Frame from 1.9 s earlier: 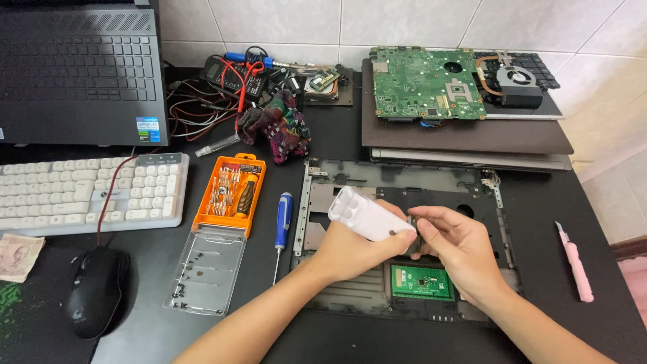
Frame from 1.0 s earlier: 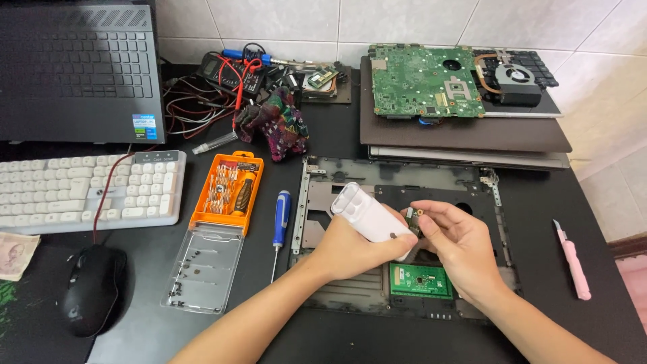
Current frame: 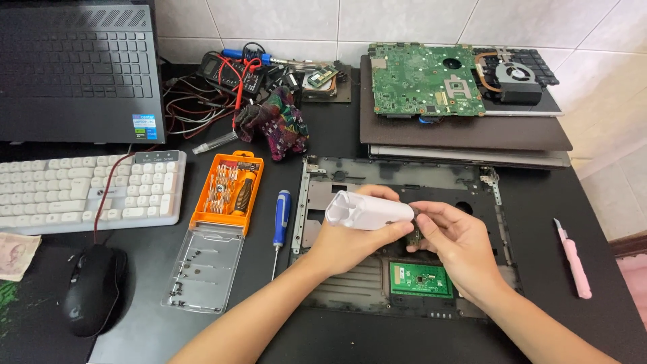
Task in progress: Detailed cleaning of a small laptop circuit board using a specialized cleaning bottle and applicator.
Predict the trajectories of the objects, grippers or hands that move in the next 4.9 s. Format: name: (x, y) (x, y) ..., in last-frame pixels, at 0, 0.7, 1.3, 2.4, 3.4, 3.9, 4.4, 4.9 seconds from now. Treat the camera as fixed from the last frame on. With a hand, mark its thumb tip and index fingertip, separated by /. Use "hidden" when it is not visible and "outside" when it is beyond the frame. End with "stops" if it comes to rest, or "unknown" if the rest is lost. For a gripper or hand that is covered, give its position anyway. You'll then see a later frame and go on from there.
left hand: (408, 225)/(398, 204) (408, 224)/(399, 213) (410, 228)/(401, 218) (404, 218)/(394, 208) (406, 224)/(398, 214) (413, 245)/(406, 230) (411, 232)/(404, 220) (408, 223)/(400, 212)

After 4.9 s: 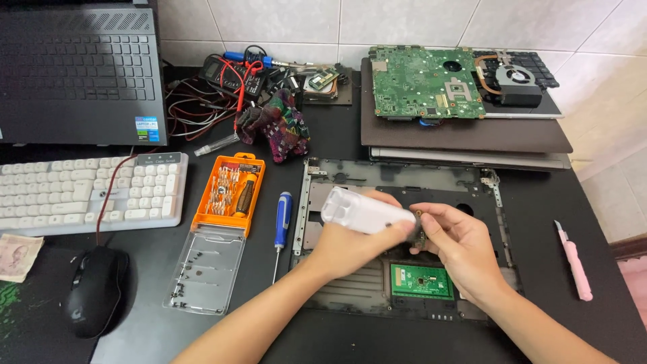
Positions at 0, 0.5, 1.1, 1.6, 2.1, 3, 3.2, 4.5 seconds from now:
left hand: (409, 225)/(401, 213) (412, 236)/(403, 231) (409, 229)/(402, 222) (402, 218)/(398, 207) (411, 242)/(407, 232) (409, 233)/(401, 225) (403, 219)/(397, 204) (409, 234)/(407, 226)

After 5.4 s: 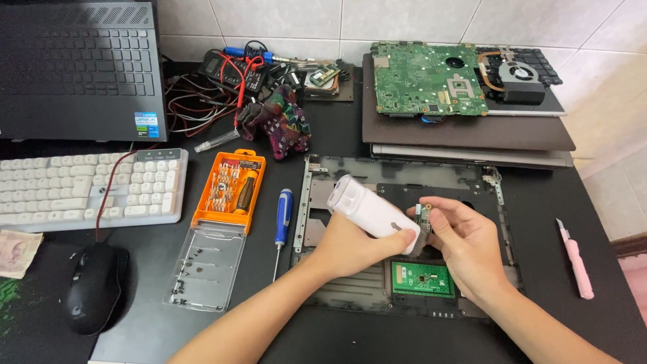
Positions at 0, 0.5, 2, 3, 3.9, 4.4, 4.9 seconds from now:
left hand: (410, 235)/(410, 226) (408, 226)/(404, 214) (408, 239)/(408, 226) (410, 230)/(409, 216) (410, 230)/(407, 211) (404, 220)/(400, 202) (403, 217)/(397, 205)
right hand: (432, 213)/(420, 203) (423, 216)/(412, 204) (427, 218)/(421, 196) (423, 214)/(414, 199) (420, 216)/(415, 201) (423, 221)/(415, 204) (422, 222)/(413, 205)

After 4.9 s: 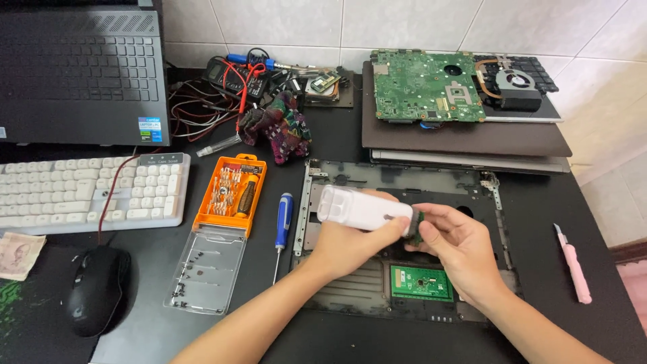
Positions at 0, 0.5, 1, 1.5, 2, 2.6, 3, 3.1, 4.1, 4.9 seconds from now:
left hand: (403, 221)/(397, 209) (403, 220)/(400, 211) (407, 228)/(404, 215) (405, 239)/(404, 226) (406, 236)/(401, 224) (405, 232)/(401, 226) (407, 230)/(402, 218) (404, 223)/(401, 207) (408, 227)/(404, 222) (410, 231)/(406, 223)

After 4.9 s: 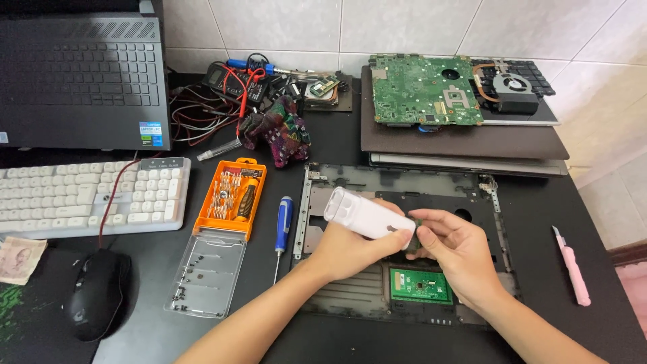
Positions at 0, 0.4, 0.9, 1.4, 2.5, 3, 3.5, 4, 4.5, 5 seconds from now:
left hand: (408, 234)/(405, 226) (406, 235)/(402, 226) (407, 241)/(401, 228) (404, 227)/(399, 214) (406, 239)/(405, 238) (408, 238)/(405, 237) (407, 233)/(399, 230) (408, 235)/(402, 229) (404, 229)/(400, 220) (406, 236)/(402, 226)

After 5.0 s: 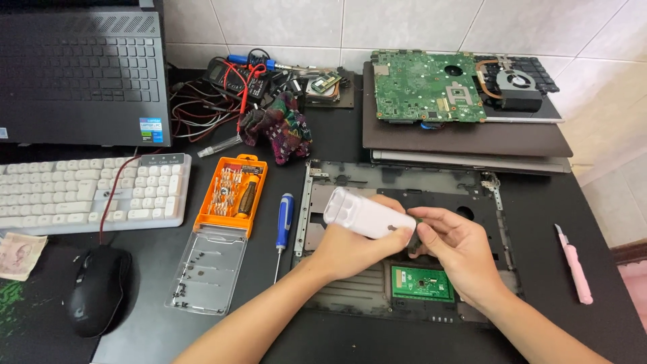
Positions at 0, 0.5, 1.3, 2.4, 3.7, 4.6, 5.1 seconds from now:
left hand: (408, 233)/(404, 224) (407, 240)/(403, 231) (409, 228)/(405, 219) (404, 224)/(399, 207) (406, 225)/(402, 209) (412, 238)/(408, 228) (411, 231)/(408, 219)

